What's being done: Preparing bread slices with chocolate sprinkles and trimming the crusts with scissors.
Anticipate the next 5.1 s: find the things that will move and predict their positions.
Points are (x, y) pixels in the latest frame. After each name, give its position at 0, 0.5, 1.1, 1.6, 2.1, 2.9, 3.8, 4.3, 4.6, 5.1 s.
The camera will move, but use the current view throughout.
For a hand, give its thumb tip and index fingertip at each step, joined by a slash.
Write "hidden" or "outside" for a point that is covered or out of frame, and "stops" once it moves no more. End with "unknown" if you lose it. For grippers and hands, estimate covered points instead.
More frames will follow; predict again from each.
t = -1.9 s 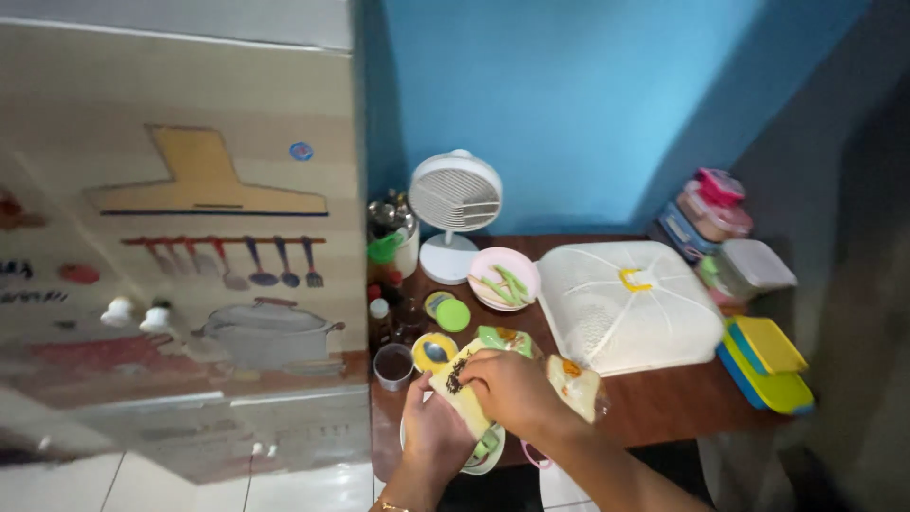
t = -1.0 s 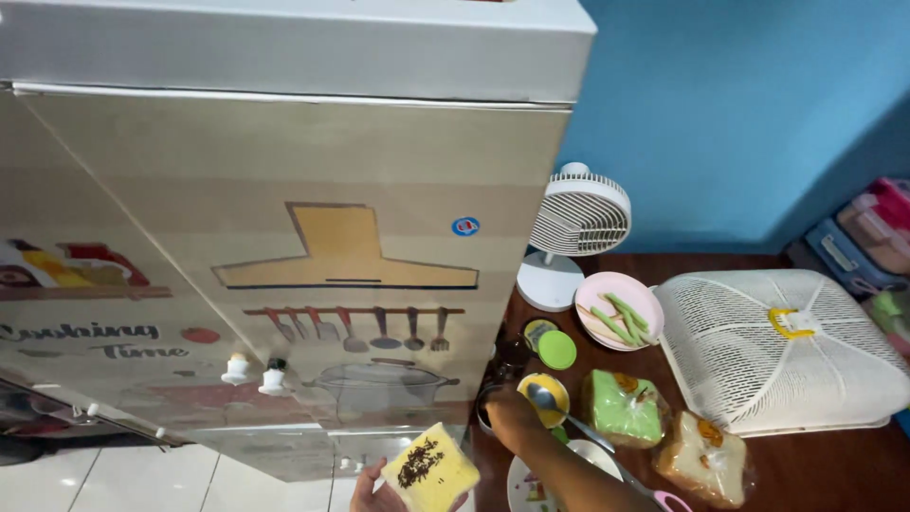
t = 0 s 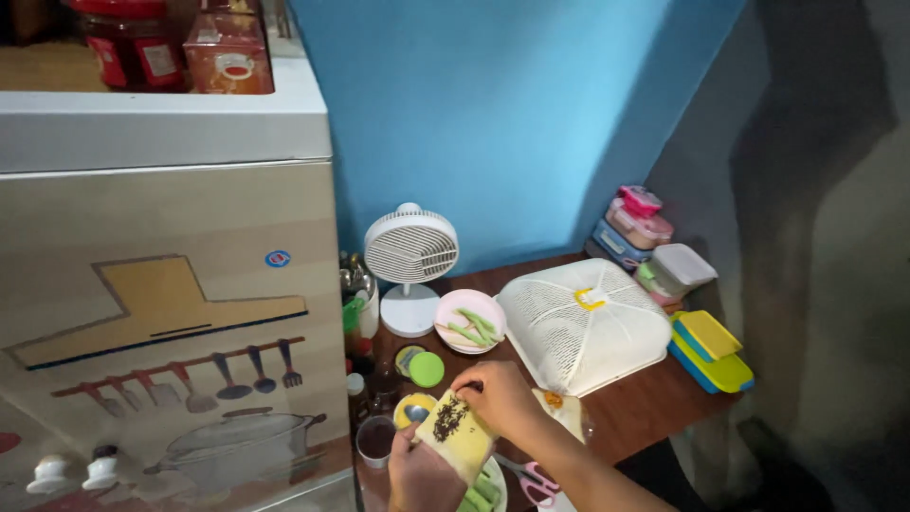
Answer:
buttered white bread slice: (456, 434) (480, 424) (486, 436) (490, 420) (493, 440) (493, 425) (501, 422) (507, 429) (506, 434) (469, 449)
left hand: (414, 424)/(465, 396) (442, 407)/(488, 385) (458, 401)/(506, 388) (457, 400)/(503, 384) (460, 407)/(509, 392) (457, 400)/(507, 386) (464, 401)/(516, 385) (472, 408)/(523, 392) (470, 411)/(518, 396) (429, 434)/(475, 407)
right hand: (460, 394)/(456, 387) (482, 384)/(477, 377) (477, 409)/(469, 406) (496, 414)/(487, 409) (490, 412)/(480, 407) (498, 416)/(493, 409) (509, 407)/(505, 400) (514, 403)/(507, 396) (510, 388)/(506, 382) (488, 427)/(471, 431)

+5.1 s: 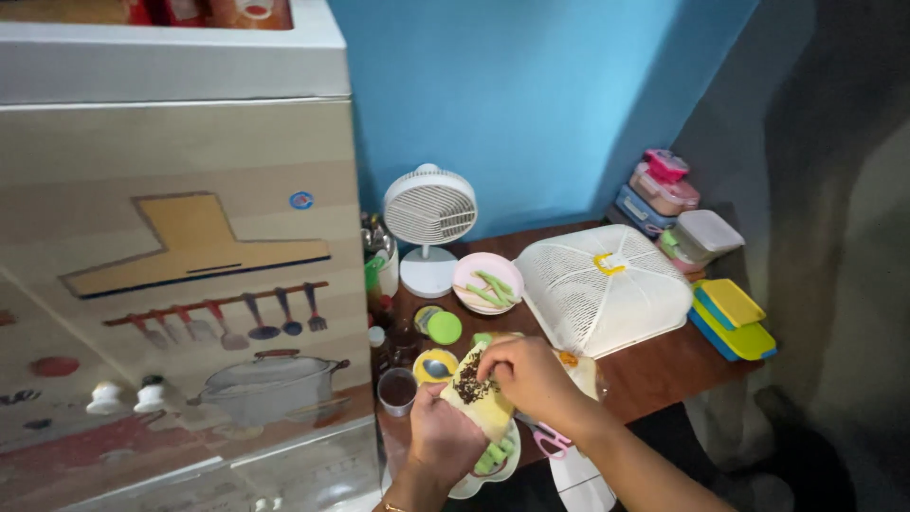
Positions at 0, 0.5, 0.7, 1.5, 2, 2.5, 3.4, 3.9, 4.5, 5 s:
buttered white bread slice: (479, 394) (384, 431) (337, 454) (379, 429) (484, 386) (495, 370) (513, 368) (516, 374) (520, 360) (520, 364)
left hand: (442, 379)/(487, 356) (338, 436)/(393, 407) (286, 462)/(337, 423) (335, 430)/(381, 407) (446, 378)/(486, 352) (462, 363)/(503, 340) (482, 365)/(513, 345) (490, 371)/(527, 350) (494, 364)/(527, 340) (483, 343)/(516, 328)
right hand: (498, 374)/(481, 377) (416, 359)/(412, 356) (399, 391)/(393, 384) (419, 370)/(417, 365) (481, 350)/(480, 342) (504, 344)/(500, 336) (530, 367)/(517, 360) (533, 384)/(523, 382) (533, 381)/(525, 373) (535, 351)/(526, 348)

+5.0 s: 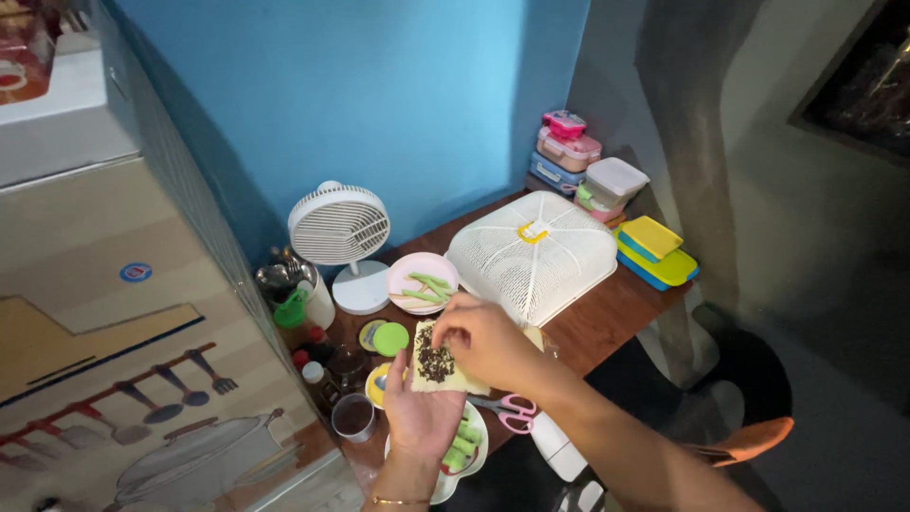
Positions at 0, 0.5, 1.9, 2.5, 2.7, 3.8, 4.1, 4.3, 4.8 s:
buttered white bread slice: (444, 360) (427, 335) (424, 371) (404, 443) (398, 455) (433, 442) (427, 455) (422, 461) (412, 460)
pink-handled scissors: (508, 410) (508, 410) (508, 410) (499, 420) (496, 418) (498, 433) (487, 440) (477, 445) (473, 448)
left hand: (402, 350)/(432, 326) (379, 339)/(408, 308) (419, 380)/(408, 335) (404, 432)/(415, 429) (394, 436)/(409, 439) (440, 432)/(446, 429) (430, 438)/(431, 437) (418, 457)/(422, 458) (409, 456)/(414, 453)
right hand: (447, 345)/(437, 345) (478, 316)/(460, 300) (436, 329)/(431, 341) (498, 418)/(499, 409) (505, 419)/(497, 414) (503, 445)/(512, 455) (496, 450)/(498, 462) (475, 459)/(503, 462) (476, 458)/(507, 470)

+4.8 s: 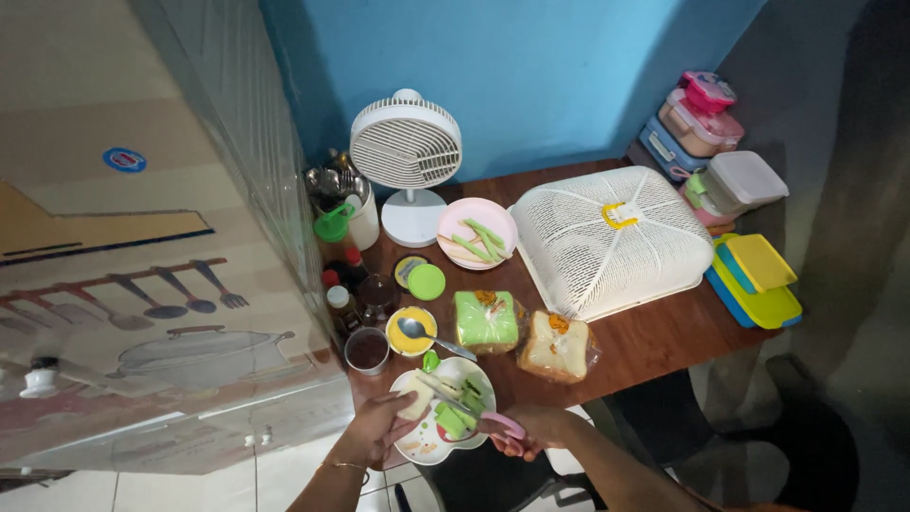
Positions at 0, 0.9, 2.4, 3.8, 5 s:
buttered white bread slice: (415, 400) (410, 402) (428, 427) stops
pink-handled scissors: (479, 415) (473, 424) (510, 428) hidden hidden
left hand: (413, 395)/(419, 393) (402, 403)/(408, 405) (415, 410)/(403, 367) outside outside
right hand: (478, 425)/(506, 447) (469, 432)/(499, 458) (510, 438)/(538, 456) unknown

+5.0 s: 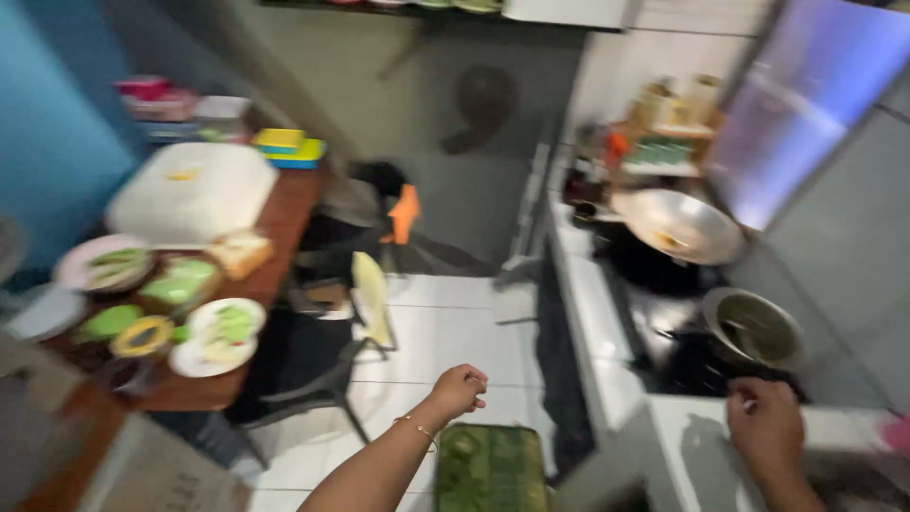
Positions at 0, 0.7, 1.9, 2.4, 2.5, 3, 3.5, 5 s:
metal spoon: (151, 336) (151, 336) (189, 293) (597, 304) (719, 369) hidden hidden hidden
round green lid: (117, 320) (117, 320) (117, 320) hidden hidden hidden hidden (85, 332)
left hand: (484, 387)/(486, 383) (158, 420)/(162, 418) (184, 381)/(187, 381) (401, 325)/(409, 326) (434, 338)/(438, 342) (549, 412)/(552, 416) (539, 396)/(543, 397) (135, 476)/(142, 475)
right hand: (733, 392)/(736, 385) (218, 319)/(219, 317) (204, 306)/(204, 301) (575, 318)/(586, 314) (690, 381)/(701, 383) outside (773, 431)/(783, 432) (81, 354)/(49, 334)

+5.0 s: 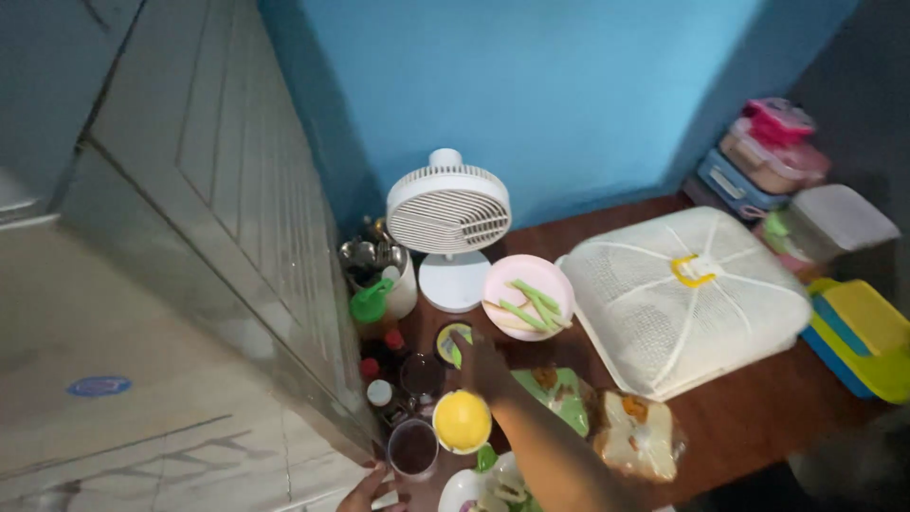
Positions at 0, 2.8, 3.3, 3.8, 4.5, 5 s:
round green lid: (471, 348) (409, 436) (409, 436) (466, 376) (418, 312) (418, 312)
clear cup of chocolate sprinkles: (412, 448) (412, 448) (412, 448) (468, 388) (421, 327) (421, 327)
tub of yellow margarine: (462, 421) (466, 382) (428, 331) stops
labelled margarine tub lid: (451, 343) (462, 376) (428, 326) (428, 326) (428, 326) hidden
bag of green bread: (557, 398) (557, 398) (557, 398) (557, 398) (543, 413) (523, 355)
right hand: (447, 375)/(453, 332) (469, 412)/(446, 372) (439, 363)/(447, 344) (483, 378)/(477, 366) (560, 421)/(539, 387) (558, 344)/(548, 315)

